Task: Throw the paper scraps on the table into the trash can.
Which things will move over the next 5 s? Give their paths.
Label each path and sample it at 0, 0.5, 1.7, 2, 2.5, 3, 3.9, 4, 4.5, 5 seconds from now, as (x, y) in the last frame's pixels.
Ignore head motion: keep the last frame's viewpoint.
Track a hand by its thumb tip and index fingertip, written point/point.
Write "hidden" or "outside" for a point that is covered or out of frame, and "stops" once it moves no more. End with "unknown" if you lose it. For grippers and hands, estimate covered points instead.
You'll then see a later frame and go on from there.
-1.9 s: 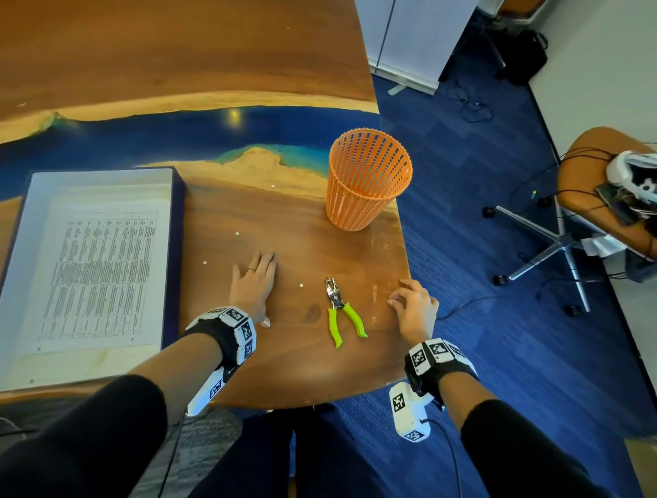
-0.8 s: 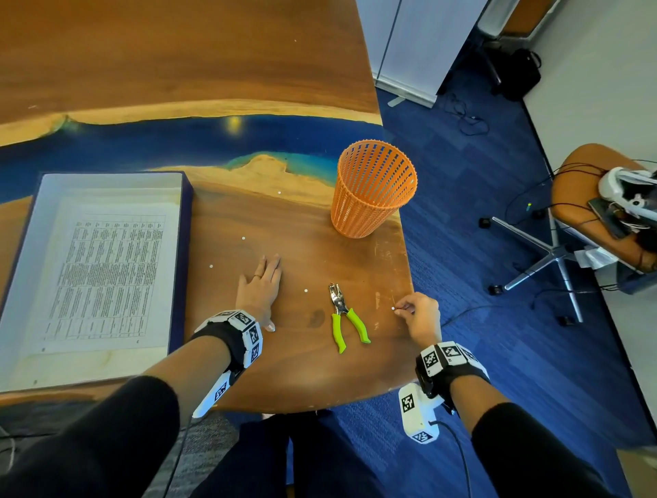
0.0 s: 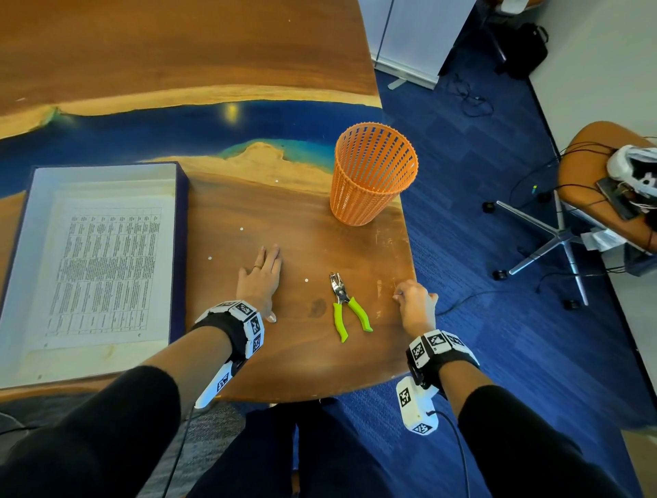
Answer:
right hand: (404, 298)/(396, 301) (410, 275)/(405, 278) (355, 150)/(361, 154) (312, 252)/(313, 251) (309, 282)/(309, 278) (310, 280)/(312, 280) (309, 279)/(311, 280) (308, 277)/(311, 280) (318, 276)/(308, 280) (323, 267)/(317, 268)

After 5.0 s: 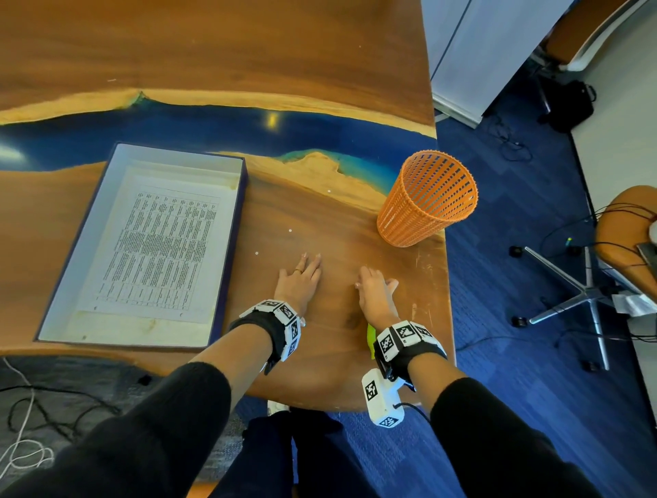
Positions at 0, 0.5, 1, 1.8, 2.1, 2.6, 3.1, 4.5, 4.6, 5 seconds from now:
left hand: (300, 324)/(317, 261) (306, 306)/(321, 258) (306, 302)/(321, 258) (270, 308)/(275, 260) (268, 296)/(277, 260) (267, 306)/(276, 262) (265, 303)/(277, 262) (264, 311)/(276, 258) (266, 311)/(275, 258) (269, 298)/(277, 258)
right hand: (365, 281)/(358, 282) (404, 176)/(404, 175) (454, 176)/(443, 176) (313, 293)/(314, 284) (307, 290)/(307, 287) (310, 287)/(308, 289) (319, 280)/(318, 278) (428, 151)/(433, 158) (402, 141)/(402, 148) (342, 201)/(333, 193)

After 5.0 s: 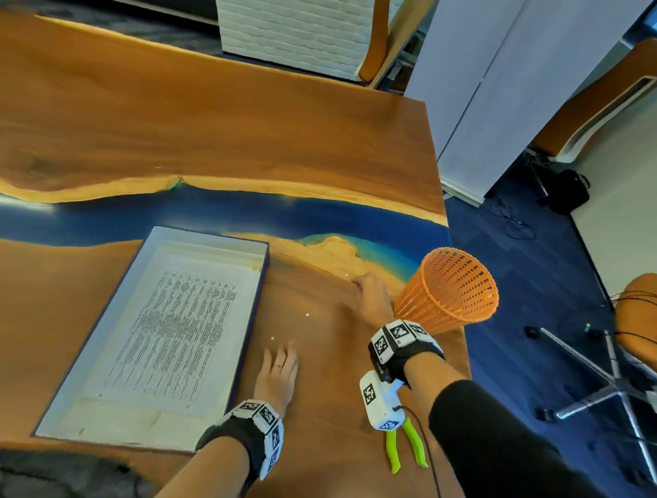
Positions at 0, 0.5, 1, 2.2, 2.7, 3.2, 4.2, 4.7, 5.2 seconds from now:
left hand: (281, 390)/(293, 345) (282, 386)/(302, 345) (281, 389)/(302, 345) (278, 388)/(302, 344) (284, 384)/(303, 345) (282, 385)/(304, 344) (285, 413)/(302, 346) (274, 412)/(300, 350) (275, 408)/(301, 351)
right hand: (361, 289)/(351, 279) (354, 278)/(354, 280) (348, 278)/(350, 277) (364, 283)/(358, 276) (353, 283)/(351, 281) (349, 280)/(349, 282) (352, 279)/(347, 278) (453, 264)/(448, 264) (471, 283)/(465, 284)

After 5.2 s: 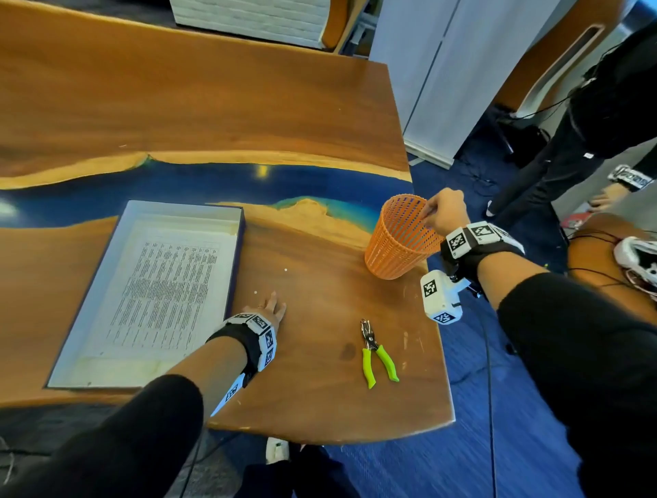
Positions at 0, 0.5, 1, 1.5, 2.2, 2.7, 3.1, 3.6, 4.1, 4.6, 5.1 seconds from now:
left hand: (263, 350)/(283, 302) (263, 356)/(281, 300) (263, 352)/(282, 300) (267, 351)/(282, 302) (261, 349)/(281, 301) (260, 316)/(258, 293) (252, 295)/(252, 283) (246, 299)/(253, 290) (247, 288)/(248, 286) (287, 221)/(288, 225) (412, 210)/(419, 193)
right hand: (426, 223)/(421, 224) (324, 223)/(323, 223) (286, 270)/(286, 267) (287, 267)/(286, 271) (300, 273)/(292, 269) (303, 274)/(302, 273) (309, 276)/(304, 275) (309, 277)/(305, 276) (310, 278)/(305, 278) (328, 237)/(320, 237) (443, 223)/(440, 223)

